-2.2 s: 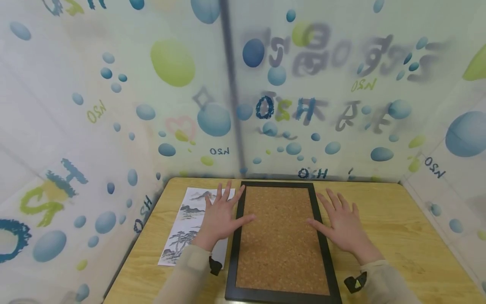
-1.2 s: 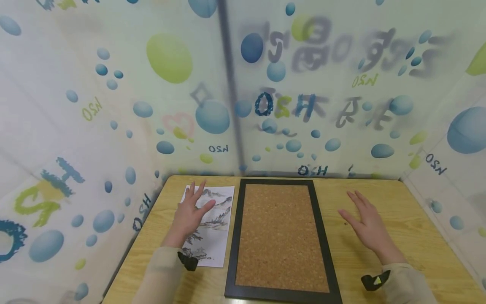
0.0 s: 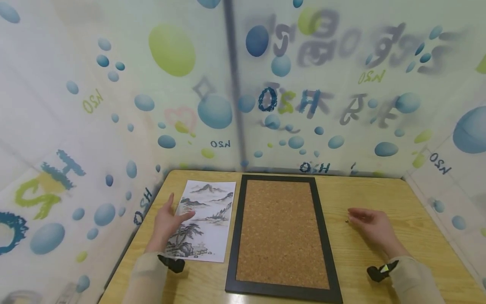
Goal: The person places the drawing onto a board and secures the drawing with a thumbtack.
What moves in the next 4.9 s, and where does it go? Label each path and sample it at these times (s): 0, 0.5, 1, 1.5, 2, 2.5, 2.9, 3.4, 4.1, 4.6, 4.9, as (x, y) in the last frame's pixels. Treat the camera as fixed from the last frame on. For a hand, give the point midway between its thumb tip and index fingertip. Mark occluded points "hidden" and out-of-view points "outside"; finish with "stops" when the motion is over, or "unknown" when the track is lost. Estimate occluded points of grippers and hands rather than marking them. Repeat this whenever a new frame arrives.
ink landscape drawing on white paper: (200, 219) (201, 217) (202, 217) (204, 220) (204, 220) (202, 214) (201, 207) (206, 200) (228, 199) (244, 202) (251, 202)
small thumbtack: (347, 221) (346, 219) (347, 219) (348, 219) (348, 219) (348, 215) (349, 209) (351, 203) (342, 188) (334, 180) (330, 178)
left hand: (178, 203) (178, 213) (180, 217) (176, 215) (175, 217) (170, 214) (168, 207) (173, 202) (196, 198) (212, 200) (218, 201)
right hand: (345, 214) (342, 220) (343, 221) (344, 220) (344, 220) (345, 215) (346, 209) (348, 201) (340, 187) (332, 180) (327, 176)

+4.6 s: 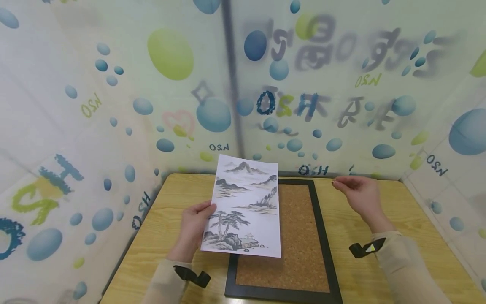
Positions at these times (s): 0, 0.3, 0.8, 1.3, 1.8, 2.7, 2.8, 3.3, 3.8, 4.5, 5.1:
ink landscape drawing on white paper: (244, 204) (250, 205) (262, 208) (272, 213) (279, 220) (283, 226) (283, 226) (283, 228) stops
small thumbtack: (333, 182) (329, 180) (322, 176) (316, 175) (307, 178) (297, 181) (296, 181) (293, 184) (290, 186) (285, 191) (284, 192)
left hand: (211, 204) (217, 205) (229, 208) (238, 212) (246, 217) (249, 223) stops
right hand: (331, 182) (326, 179) (320, 176) (313, 174) (305, 175) (295, 178) (295, 178) (292, 181) (289, 184) (283, 188) (281, 188)

